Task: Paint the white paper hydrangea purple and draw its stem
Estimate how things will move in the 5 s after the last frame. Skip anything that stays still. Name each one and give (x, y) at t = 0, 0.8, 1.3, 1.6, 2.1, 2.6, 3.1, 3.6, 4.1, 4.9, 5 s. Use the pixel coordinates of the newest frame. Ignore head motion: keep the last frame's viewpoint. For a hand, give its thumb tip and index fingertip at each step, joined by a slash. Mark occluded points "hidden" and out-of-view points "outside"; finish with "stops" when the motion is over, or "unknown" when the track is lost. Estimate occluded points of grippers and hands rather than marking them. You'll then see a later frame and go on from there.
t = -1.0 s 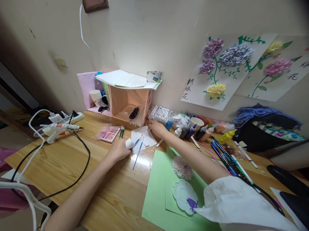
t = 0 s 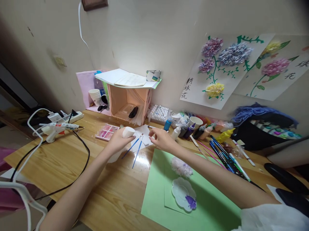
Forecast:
white paper roll: (122, 142) (294, 151) (283, 153) stops
long blue flat-tipped paintbrush: (132, 146) (132, 146) (132, 146) (135, 142) (150, 143) (236, 171) (233, 172) (234, 201) (229, 195) (232, 186) (237, 184)
white flower-shaped paint palette: (184, 194) (184, 194) (184, 194) (184, 194) (184, 194) (184, 194) (182, 188) (179, 172) (181, 171) (181, 167) (179, 164)
left hand: (135, 137)/(132, 135) (242, 157)/(236, 153) (173, 142)/(171, 145) (130, 145)/(129, 147) (148, 147)/(147, 149) (174, 175)/(171, 178) (177, 175)/(172, 177) (174, 165)/(167, 165) (175, 163)/(168, 164) (175, 160)/(166, 160) (172, 156)/(164, 157)
right hand: (150, 138)/(149, 137) (280, 151)/(288, 151) (268, 157)/(292, 160) (226, 156)/(233, 151) (173, 154)/(166, 149) (222, 162)/(214, 159) (229, 169)/(223, 168) (223, 197)/(216, 195) (218, 191)/(213, 190) (227, 182)/(223, 183) (232, 178)/(228, 179)

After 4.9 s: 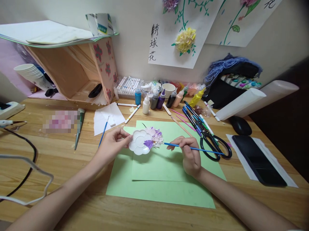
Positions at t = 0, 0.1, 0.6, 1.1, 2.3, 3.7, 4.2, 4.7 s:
long blue flat-tipped paintbrush: (189, 148) (194, 144) (193, 127) (192, 118) (175, 113) (180, 110) (173, 114) (172, 109)
white flower-shaped paint palette: (141, 142) (138, 140) (129, 130) (130, 127) stops
left hand: (136, 136)/(129, 139) (133, 133)/(126, 135) (124, 126)/(120, 128) (146, 130)/(146, 134) (144, 134)/(144, 142) (144, 134)/(144, 142) (144, 135)/(143, 142) (143, 133)/(141, 142)
right hand: (186, 145)/(182, 147) (191, 140)/(187, 142) (190, 128)/(186, 129) (190, 120)/(187, 123) (169, 120)/(167, 124) (173, 118)/(170, 123) (168, 121)/(166, 125) (174, 110)/(170, 116)

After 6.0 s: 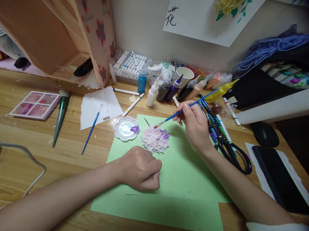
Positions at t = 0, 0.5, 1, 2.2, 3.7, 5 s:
long blue flat-tipped paintbrush: (185, 108) (182, 111) (172, 117) (174, 114) (192, 104) (184, 137)
right hand: (181, 105)/(175, 114) (179, 107)/(173, 115) (170, 112)/(165, 119) (173, 108)/(171, 117) (177, 105)/(174, 114) (176, 138)/(167, 139)

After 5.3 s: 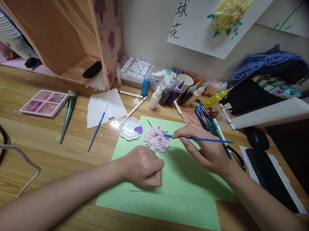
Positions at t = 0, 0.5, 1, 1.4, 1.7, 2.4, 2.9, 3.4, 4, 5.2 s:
long blue flat-tipped paintbrush: (196, 139) (184, 128) (187, 118) (185, 122) (191, 114) (187, 111) (178, 108) (159, 112) (187, 103) (182, 106)
right hand: (182, 140)/(174, 141) (176, 129)/(170, 133) (178, 120)/(172, 129) (178, 123)/(173, 132) (181, 115)/(175, 122) (181, 111)/(174, 116) (175, 107)/(171, 113) (154, 114)/(151, 121) (177, 105)/(171, 113) (171, 109)/(167, 117)

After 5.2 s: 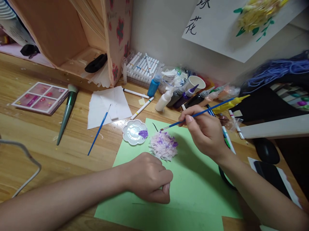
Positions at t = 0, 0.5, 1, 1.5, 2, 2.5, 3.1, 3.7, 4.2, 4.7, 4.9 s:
long blue flat-tipped paintbrush: (199, 114) (199, 115) (195, 120) (209, 117) (192, 113) (190, 112) (222, 121) (212, 155) (204, 153) (205, 153) (214, 156)
left hand: (162, 180)/(160, 186) (162, 179)/(160, 187) (162, 178)/(159, 187) (163, 179)/(160, 187) (162, 179)/(159, 187) (162, 179)/(159, 188) (158, 180)/(155, 187) (158, 179)/(154, 185) stops
right hand: (186, 116)/(179, 124) (187, 117)/(181, 126) (186, 121)/(181, 129) (190, 120)/(184, 128) (183, 115)/(178, 123) (183, 113)/(179, 121) (220, 119)/(209, 122) (211, 150)/(201, 148) (205, 150)/(195, 148) (207, 149)/(197, 147) (208, 151)/(196, 148)

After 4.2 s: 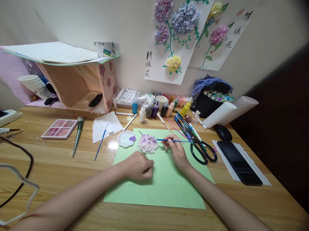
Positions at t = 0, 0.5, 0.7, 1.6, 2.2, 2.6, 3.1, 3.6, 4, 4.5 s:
long blue flat-tipped paintbrush: (171, 141) (172, 141) (177, 141) (176, 143) (178, 139) (178, 138) (176, 138) (178, 138) (182, 145) (182, 145)
right hand: (170, 138)/(166, 140) (171, 137)/(167, 139) (172, 138)/(167, 139) (171, 141)/(166, 141) (176, 137)/(172, 139) (175, 136)/(172, 138) (175, 136)/(173, 138) (176, 137)/(174, 139) (176, 142)/(172, 144) (177, 143)/(173, 144)

